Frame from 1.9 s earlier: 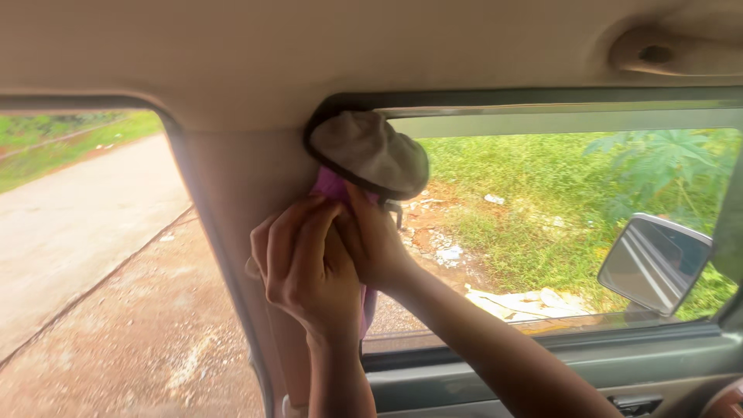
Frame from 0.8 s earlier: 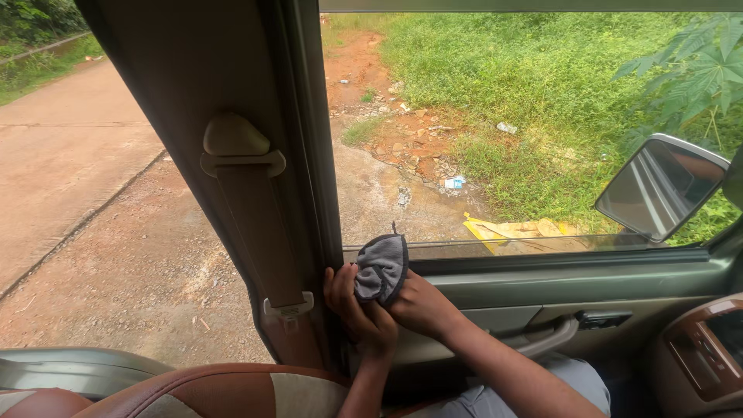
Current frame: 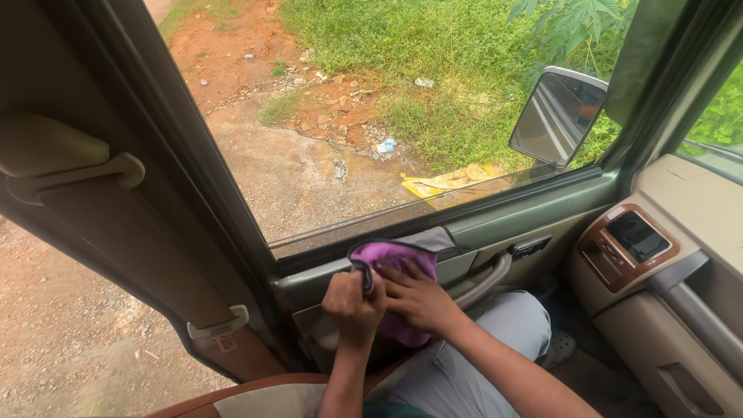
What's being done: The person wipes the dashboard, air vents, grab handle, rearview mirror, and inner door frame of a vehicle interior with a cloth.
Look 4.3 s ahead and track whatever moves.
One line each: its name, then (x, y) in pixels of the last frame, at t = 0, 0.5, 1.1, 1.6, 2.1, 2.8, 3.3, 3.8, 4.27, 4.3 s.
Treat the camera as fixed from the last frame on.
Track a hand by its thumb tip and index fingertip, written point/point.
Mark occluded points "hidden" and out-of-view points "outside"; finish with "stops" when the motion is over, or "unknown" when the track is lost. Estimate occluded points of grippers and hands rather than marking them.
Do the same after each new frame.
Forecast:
purple and gray microfiber cloth: (398, 267) (423, 296) (479, 279) (512, 259) (530, 250) (526, 265) (490, 285) (463, 311) (422, 333) (415, 334)
left hand: (371, 267)/(364, 274) (403, 312)/(402, 290) (468, 308)/(480, 278) (505, 285)/(529, 254) (510, 268)/(534, 259) (496, 273)/(523, 266) (465, 317)/(483, 296) (428, 317)/(454, 310) (355, 349)/(382, 338) (350, 348)/(377, 338)
right hand: (397, 307)/(376, 295) (431, 326)/(432, 326) (495, 311)/(482, 302) (529, 273)/(530, 260) (554, 265)/(531, 259) (534, 266)/(519, 265) (500, 274)/(479, 277) (461, 301)/(437, 297) (404, 325)/(379, 324) (398, 326)/(374, 325)

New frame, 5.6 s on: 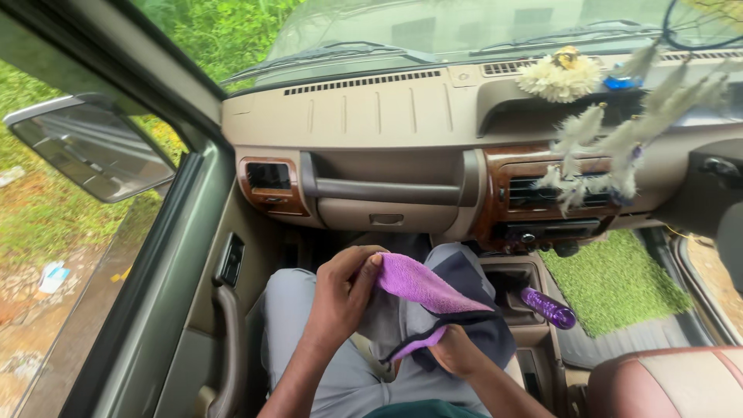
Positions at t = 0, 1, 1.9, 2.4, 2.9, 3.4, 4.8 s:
purple and gray microfiber cloth: (432, 304) (542, 285) (269, 205) (83, 259) outside outside (528, 244)
left hand: (378, 257)/(384, 253) (486, 194)/(490, 173) (179, 132)/(191, 98) outside outside outside (532, 214)/(545, 212)
right hand: (421, 331)/(407, 310) (565, 269)/(544, 246) (339, 185)/(323, 182) (124, 133)/(81, 176) outside (40, 258)/outside (517, 259)/(529, 225)

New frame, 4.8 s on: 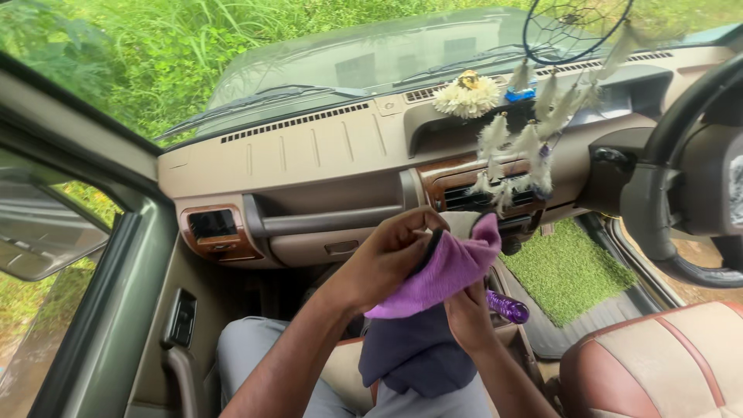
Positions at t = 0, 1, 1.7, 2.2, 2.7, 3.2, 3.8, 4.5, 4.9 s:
purple and gray microfiber cloth: (447, 267) (519, 234) (562, 202) (504, 159) (489, 180) (478, 192) (481, 188) (473, 209) (459, 215)
dreamcatcher with white feathers: (551, 102) (551, 102) (521, 91) (481, 81) (495, 76) (499, 80) (501, 83) (530, 91) (530, 91)
left hand: (434, 243)/(444, 240) (494, 171)/(481, 124) (508, 178)/(496, 162) (425, 165)/(424, 162) (426, 150)/(435, 131) (443, 147)/(463, 117) (446, 159)/(461, 138) (452, 172)/(461, 163) (425, 183)/(430, 170)
right hand: (447, 279)/(454, 245) (531, 234)/(558, 213) (563, 207)/(601, 187) (479, 168)/(499, 130) (433, 180)/(444, 151) (434, 199)/(450, 169) (429, 193)/(445, 162) (459, 197)/(484, 189) (420, 223)/(440, 198)

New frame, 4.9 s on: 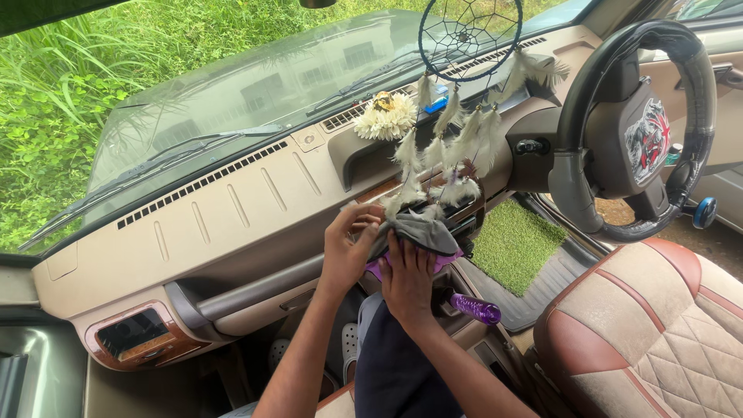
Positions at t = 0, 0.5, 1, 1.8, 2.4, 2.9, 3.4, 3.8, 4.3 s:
purple and gray microfiber cloth: (418, 242) (444, 232) (460, 213) (467, 250) (436, 272) (432, 281) (430, 284) (422, 289) (419, 291)
left hand: (376, 224)/(379, 208) (396, 255)/(400, 238) (400, 257)/(404, 243) (392, 270)/(395, 255) (386, 281)/(390, 267) (392, 285)/(396, 272) (396, 288)/(400, 275) (398, 290)/(401, 275) (388, 290)/(391, 275)
right hand: (381, 260)/(394, 229) (442, 225)/(467, 206) (478, 201)/(488, 186) (483, 230)/(463, 220) (451, 263)/(443, 256) (444, 268)/(448, 261) (440, 271)/(444, 266) (425, 273)/(425, 272) (402, 292)/(406, 282)

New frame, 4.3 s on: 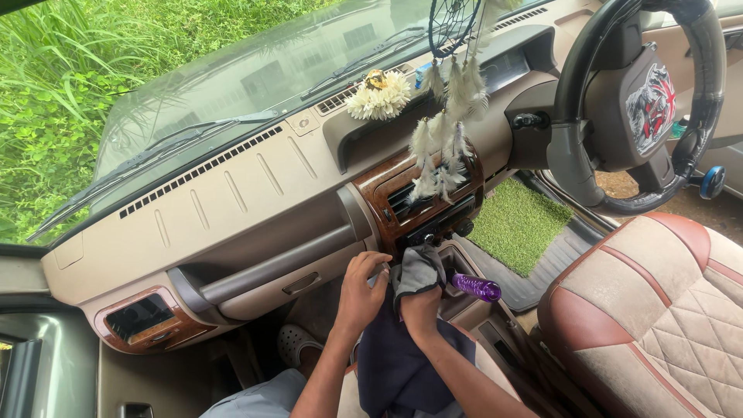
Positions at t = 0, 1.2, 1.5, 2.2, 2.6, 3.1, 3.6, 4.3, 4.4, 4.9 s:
purple and gray microfiber cloth: (418, 273) (409, 274) (391, 284) (411, 276) (406, 281) (413, 293) (413, 289) (405, 282) (403, 281) (401, 273)
left hand: (386, 272)/(389, 258) (395, 271)/(389, 265) (374, 287)/(367, 269) (391, 274)/(377, 264) (408, 295)/(385, 263) (395, 278)/(397, 277) (403, 275)/(399, 273) (392, 278)/(394, 270) stops
right hand: (401, 275)/(405, 265) (409, 277)/(421, 252) (397, 295)/(402, 269) (420, 267)/(428, 250) (416, 283)/(415, 271) (430, 288)/(430, 272) (428, 274)/(431, 264) (410, 264)/(411, 255) (406, 264)/(407, 255) (405, 266)/(405, 255)

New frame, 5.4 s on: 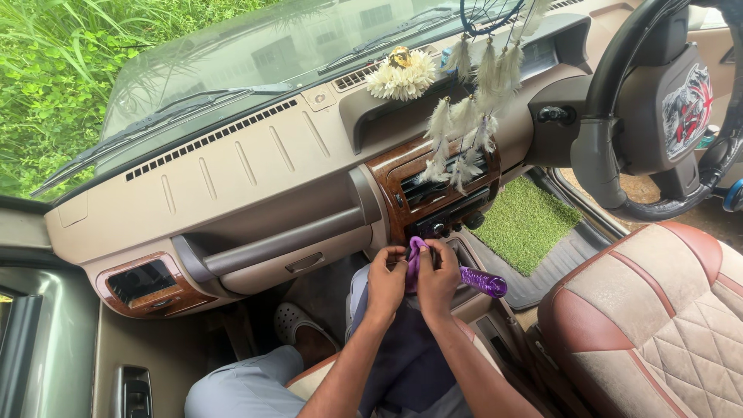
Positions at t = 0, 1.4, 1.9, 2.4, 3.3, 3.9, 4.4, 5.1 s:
purple and gray microfiber cloth: (414, 262) (416, 267) (408, 256) (406, 266) (415, 266) (418, 258) (411, 251) (407, 246)
right hand: (423, 248)/(426, 243) (426, 255)/(429, 247) (415, 250)/(416, 239) (413, 249)/(410, 240) (420, 263)/(419, 250) (419, 262)/(421, 248) (409, 261)/(415, 237) (404, 261)/(411, 234)

